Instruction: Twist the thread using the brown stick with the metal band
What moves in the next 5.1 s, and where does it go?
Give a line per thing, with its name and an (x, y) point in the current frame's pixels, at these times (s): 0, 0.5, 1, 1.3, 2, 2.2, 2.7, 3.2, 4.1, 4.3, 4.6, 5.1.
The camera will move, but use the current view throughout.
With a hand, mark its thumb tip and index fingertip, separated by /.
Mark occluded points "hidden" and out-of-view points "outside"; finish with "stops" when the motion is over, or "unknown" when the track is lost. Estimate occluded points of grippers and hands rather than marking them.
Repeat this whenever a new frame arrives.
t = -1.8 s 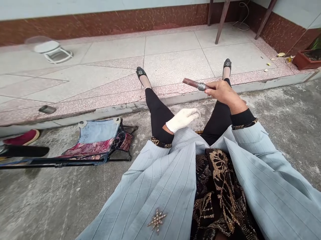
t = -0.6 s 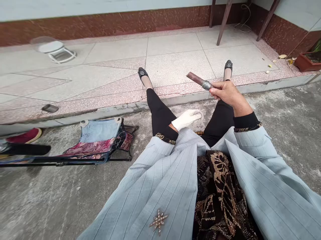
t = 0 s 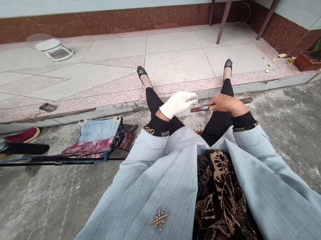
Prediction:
brown stick with metal band: (208, 107) (206, 87) (209, 92) (205, 104) (207, 86) (206, 90) (206, 112) (207, 86) (206, 115) (205, 111) (206, 84) (209, 94)
left hand: (195, 101)/(196, 104) (199, 106)/(200, 110) (195, 106)/(195, 109) (191, 96)/(192, 98) (201, 110)/(201, 114) (198, 110)/(199, 113) (194, 101)/(194, 104) (199, 106)/(199, 111) (192, 97)/(193, 100) (192, 98)/(194, 101) (200, 109)/(200, 113) (193, 96)/(196, 100)
right hand: (211, 109)/(212, 112) (208, 93)/(204, 94) (210, 96)/(210, 97) (208, 107)/(208, 109) (209, 91)/(206, 91) (208, 94)/(207, 94) (210, 113)/(209, 116) (209, 91)/(204, 91) (210, 117)/(209, 120) (208, 113)/(202, 114) (208, 88)/(205, 89) (210, 97)/(209, 99)

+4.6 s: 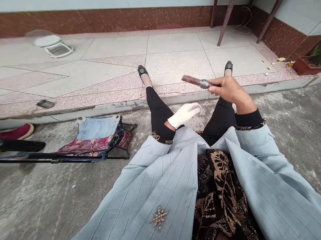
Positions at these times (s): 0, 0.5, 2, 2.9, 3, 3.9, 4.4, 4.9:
brown stick with metal band: (207, 85) (209, 95) hidden (212, 106) (211, 111) (207, 98) (210, 110) (211, 96)
left hand: (201, 109)/(201, 114) (195, 97)/(197, 100) (199, 102)/(199, 105) (199, 110)/(200, 113) (197, 106)/(199, 109) (204, 114)/(202, 118) (201, 109)/(201, 112) (208, 118)/(209, 123)
right hand: (209, 89)/(206, 90) (211, 98)/(210, 100) unknown

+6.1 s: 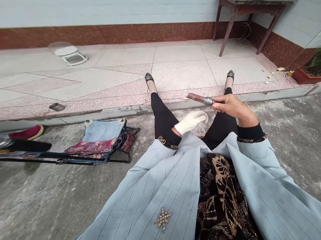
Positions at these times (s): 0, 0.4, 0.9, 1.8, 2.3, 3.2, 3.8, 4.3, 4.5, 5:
brown stick with metal band: (211, 102) (213, 105) (212, 118) (212, 113) (215, 97) (213, 100) (212, 115) (209, 104) (212, 97) (211, 107)
left hand: (207, 117)/(207, 122) (202, 117)/(200, 119) (205, 117)/(205, 119) (204, 117)/(202, 121) (207, 121)/(207, 126) (207, 117)/(207, 123) (204, 117)/(203, 121) (204, 112)/(203, 116) (206, 118)/(204, 122) (201, 116)/(199, 119)
right hand: (212, 106)/(207, 106) (214, 107)/(215, 108) (215, 122)/(209, 122) (215, 115)/(215, 115) (215, 102)/(213, 105) (213, 105)/(210, 108) (214, 116)/(216, 117) (211, 109)/(206, 110) (213, 101)/(212, 104) (214, 109)/(213, 111)

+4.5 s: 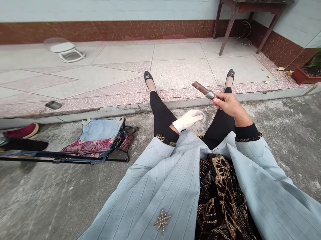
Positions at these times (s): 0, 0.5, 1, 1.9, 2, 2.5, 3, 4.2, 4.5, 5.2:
brown stick with metal band: (213, 97) (211, 107) (215, 96) (215, 101) (215, 100) (214, 114) (215, 97) (215, 98) (215, 102) (218, 99)
left hand: (206, 117)/(204, 122) (201, 115)/(199, 119) (204, 113)/(204, 118) (206, 118)/(205, 123) (207, 122)/(207, 126) (201, 115)/(201, 118) (203, 110)/(203, 115) (207, 119)/(207, 124) (205, 118)/(205, 121) (210, 119)/(210, 123)
right hand: (213, 101)/(213, 104) (214, 109)/(213, 110) (215, 100)/(214, 104) (216, 106)/(214, 109) (216, 103)/(216, 108) (216, 117)/(218, 119) (215, 103)/(211, 105) (216, 102)/(212, 102) (217, 106)/(214, 106) (219, 103)/(216, 104)

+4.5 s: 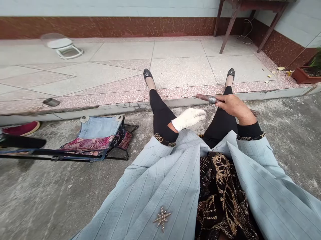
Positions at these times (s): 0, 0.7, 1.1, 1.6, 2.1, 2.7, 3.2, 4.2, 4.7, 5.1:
brown stick with metal band: (215, 101) (218, 97) (217, 106) (221, 94) (217, 108) (216, 109) (216, 112) (213, 114) (208, 118) (215, 103)
left hand: (205, 117)/(204, 120) (210, 117)/(210, 122) (209, 118)/(207, 122) (209, 118)/(209, 122) (207, 116)/(207, 119) (209, 114)/(209, 118) (206, 116)/(206, 119) (204, 111)/(204, 114) (205, 107)/(204, 110) (208, 119)/(207, 124)
right hand: (217, 104)/(214, 105) (219, 102)/(216, 103) (218, 110)/(217, 111) (222, 99)/(218, 101) (220, 110)/(220, 111) (218, 114)/(212, 113) (219, 114)/(220, 117) (215, 116)/(217, 119) (207, 121)/(213, 123) (213, 106)/(215, 108)

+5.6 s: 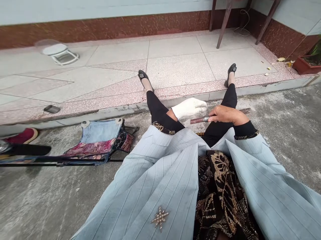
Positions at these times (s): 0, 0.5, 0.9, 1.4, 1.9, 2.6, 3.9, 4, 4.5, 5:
brown stick with metal band: (208, 119) (217, 96) (214, 110) (210, 115) (216, 101) (210, 116) (217, 100) (219, 97) (215, 112) (210, 119)
left hand: (204, 110)/(204, 112) (208, 117)/(206, 121) (203, 113)/(202, 115) (206, 109)/(208, 111) (209, 117)/(207, 121) (207, 111)/(205, 114) (210, 117)/(208, 122) (211, 120)/(209, 124) (206, 114)/(207, 117) (208, 111)/(208, 114)
right hand: (209, 120)/(214, 123) (215, 98)/(216, 103) (213, 110)/(218, 113) (209, 117)/(215, 120) (216, 102)/(219, 107) (209, 118)/(216, 121) (215, 102)/(219, 108) (216, 99)/(220, 104) (216, 114)/(221, 117) (211, 121)/(216, 123)

